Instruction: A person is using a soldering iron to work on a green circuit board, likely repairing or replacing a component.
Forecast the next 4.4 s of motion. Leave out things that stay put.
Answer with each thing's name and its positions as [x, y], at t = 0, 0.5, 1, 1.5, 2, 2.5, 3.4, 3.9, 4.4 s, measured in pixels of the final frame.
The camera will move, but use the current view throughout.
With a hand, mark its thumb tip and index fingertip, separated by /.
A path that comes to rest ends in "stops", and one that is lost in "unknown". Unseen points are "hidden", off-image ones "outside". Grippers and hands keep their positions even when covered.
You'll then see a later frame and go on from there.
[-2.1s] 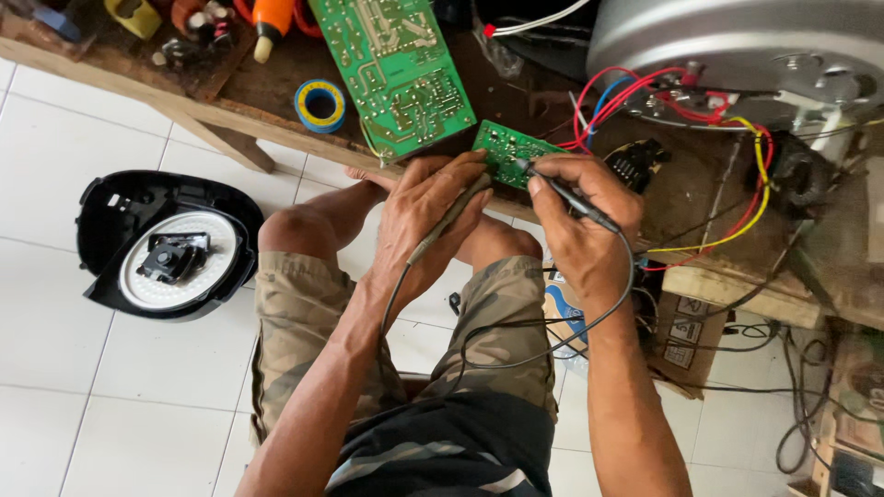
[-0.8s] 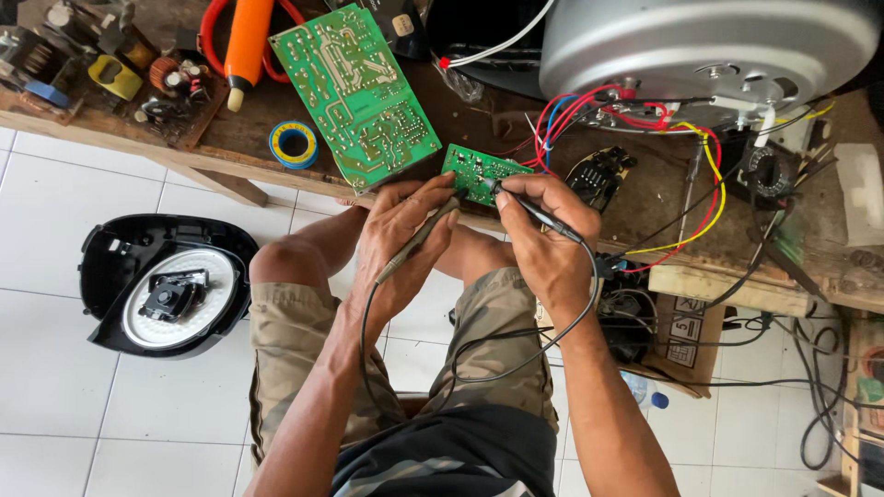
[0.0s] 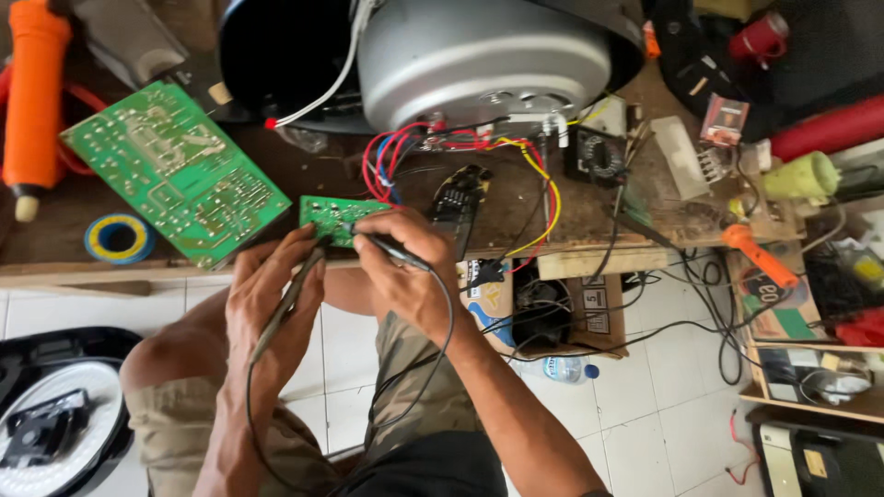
large green circuit board: [177, 173] [177, 173] [177, 173] [177, 173] [177, 173] [177, 173] [167, 180] [275, 181] [351, 213]
grey multimeter probe: [287, 301] [289, 302] [289, 301] [275, 299] [273, 333] [311, 438] hidden hidden hidden
black multimeter probe: [396, 251] [396, 251] [393, 253] [397, 258] [387, 265] [344, 414] hidden hidden hidden
left hand: [321, 272]/[318, 249] [321, 268]/[320, 250] [321, 273]/[320, 252] [315, 272]/[309, 250] [304, 301]/[294, 268] [310, 412]/[295, 350] [221, 260]/[190, 254] [274, 333]/[266, 335] [288, 385]/[162, 326]
right hand: [360, 244]/[358, 234] [363, 244]/[359, 236] [358, 251]/[357, 247] [360, 252]/[357, 246] [353, 259]/[355, 250] [337, 407]/[305, 389] [334, 363]/[324, 327] [262, 278]/[265, 231] [347, 286]/[324, 253]

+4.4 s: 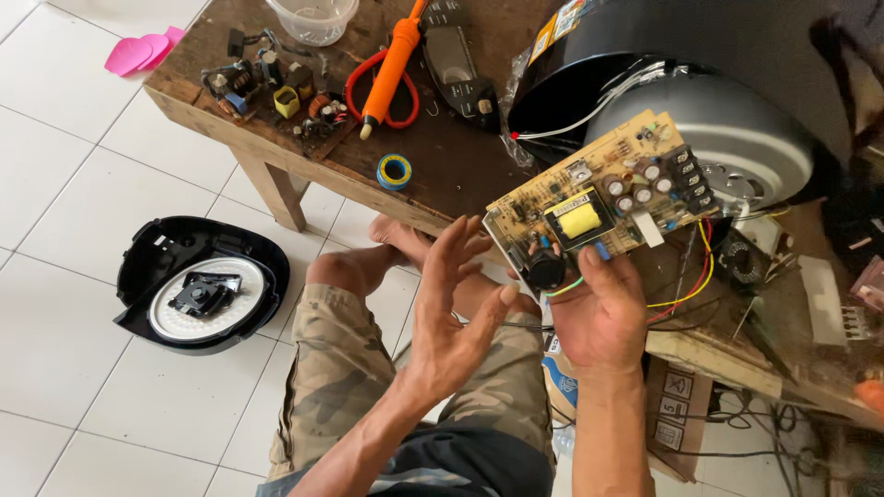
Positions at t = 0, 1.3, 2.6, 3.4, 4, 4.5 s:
large green circuit board: [598, 203] [591, 209] [579, 225] [566, 241] [497, 235] [493, 237]
left hand: [515, 296]/[460, 225] [527, 296]/[482, 230] [505, 249]/[486, 224] [496, 239]/[483, 220] [450, 219]/[431, 179] [435, 228]/[421, 186]
right hand: [587, 246]/[581, 218] [576, 270]/[584, 236] [551, 274]/[564, 240] [531, 286]/[572, 260] [507, 277]/[519, 239] [541, 292]/[522, 228]

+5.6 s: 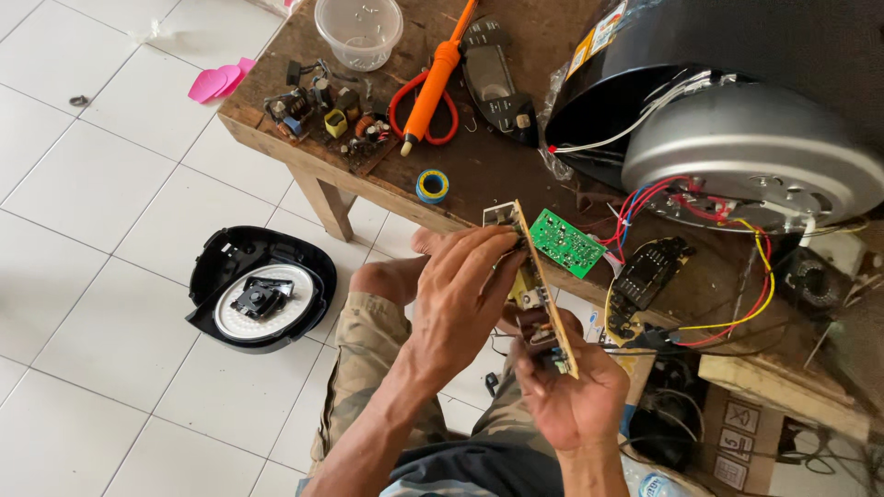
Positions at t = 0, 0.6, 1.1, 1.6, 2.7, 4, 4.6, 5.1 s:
large green circuit board: [539, 287] [502, 236] [503, 223] [487, 221] [518, 216] [516, 215] stops
orange-handled soldering iron: outside outside outside outside hidden [554, 266] [554, 269] [567, 269]
left hand: [521, 261]/[517, 245] [489, 213]/[491, 203] [490, 200]/[494, 189] [453, 206]/[465, 185] [504, 197]/[507, 182] [499, 195]/[504, 186] [502, 196]/[505, 184] [515, 190]/[517, 178]
right hand: [567, 347]/[546, 327] [522, 297]/[502, 259] [510, 287]/[499, 248] [554, 349]/[550, 328] [778, 407]/[776, 380] [569, 283]/[559, 273] [570, 286]/[562, 275] [582, 284]/[574, 274]

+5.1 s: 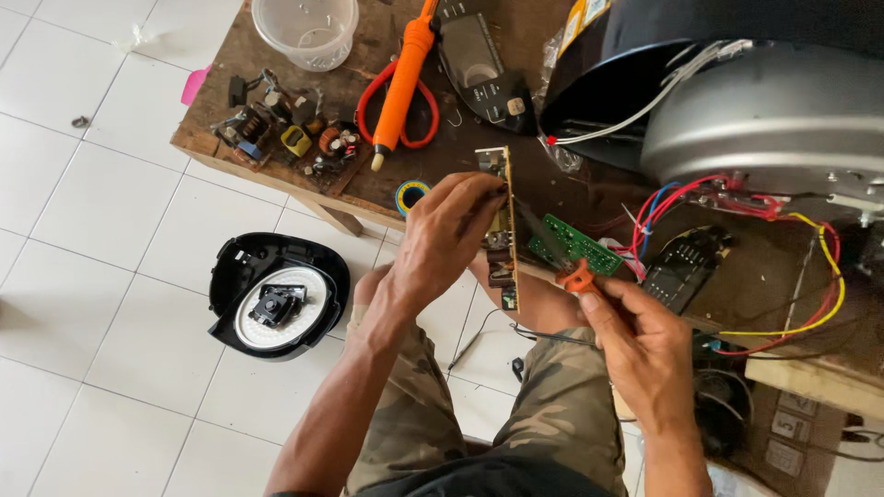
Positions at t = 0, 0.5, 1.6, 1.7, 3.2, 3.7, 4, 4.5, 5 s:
large green circuit board: [503, 229] [503, 229] [496, 232] [491, 238] [546, 230] [544, 232] [534, 231] [538, 231] [530, 237]
orange-handled soldering iron: [577, 280] [584, 277] [567, 281] [558, 282] [615, 269] [608, 264] [591, 263] [595, 263] [595, 295]
left hand: [501, 208]/[503, 191] [503, 205]/[505, 189] [481, 213]/[494, 200] [464, 210]/[482, 207] [539, 213]/[537, 208] [543, 215]/[541, 195] [523, 223]/[542, 207] [543, 208]/[544, 196] [524, 219]/[530, 202]
right hand: [592, 307]/[584, 291] [598, 305]/[594, 289] [576, 309]/[574, 287] [571, 311]/[570, 290] [562, 313]/[592, 303] [554, 314]/[587, 298] [537, 316]/[571, 289] [542, 316]/[576, 285] [602, 327]/[591, 306]

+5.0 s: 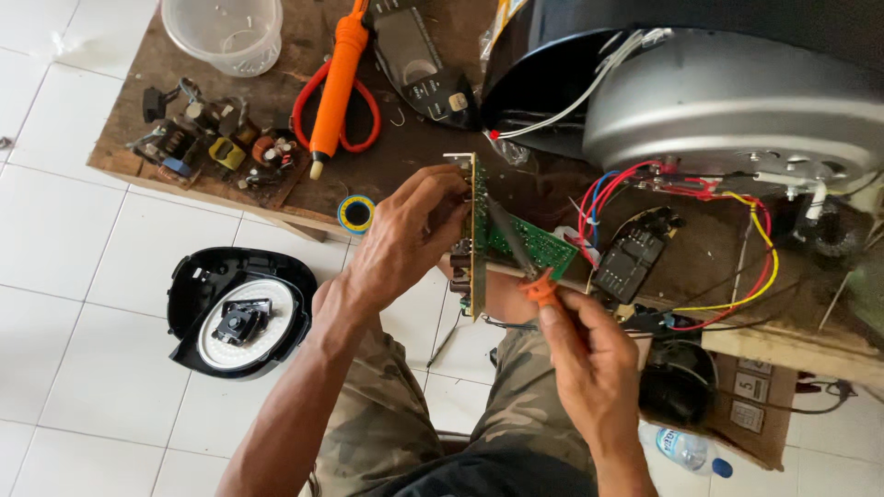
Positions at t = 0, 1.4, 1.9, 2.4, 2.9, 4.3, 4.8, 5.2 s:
large green circuit board: [472, 236] [472, 234] [473, 235] [473, 234] [487, 234] [498, 208] [492, 215] [490, 217]
orange-handled soldering iron: [541, 289] [536, 287] [539, 288] [537, 289] [552, 289] [557, 300] stops
left hand: [465, 218]/[469, 200] [468, 216]/[473, 197] [467, 214]/[472, 199] [467, 216]/[476, 200] [486, 213]/[493, 195] [517, 260]/[495, 218] stops
right hand: [552, 320]/[542, 299] [548, 319]/[540, 303] [549, 320]/[545, 297] [546, 323]/[542, 305] [555, 318]/[554, 302] [564, 330]/[555, 321] [573, 328]/[565, 319] [572, 329]/[563, 316]

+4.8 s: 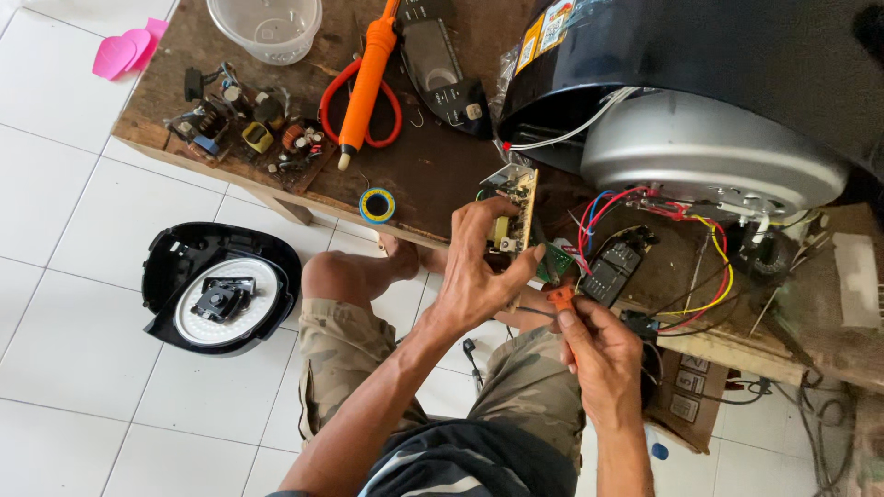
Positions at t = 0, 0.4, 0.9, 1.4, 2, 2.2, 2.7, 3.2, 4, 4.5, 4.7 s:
large green circuit board: [514, 218] [513, 220] [513, 219] [511, 222] [512, 240] [515, 238] stops
left hand: [537, 260]/[520, 226] [537, 260]/[522, 221] [534, 258]/[520, 219] [529, 254]/[519, 222] [519, 222]/[520, 216] [525, 220]/[521, 216] [523, 218]/[523, 214] [523, 219]/[522, 216] [515, 220]/[519, 214] [515, 217]/[531, 196] [517, 219]/[531, 196]

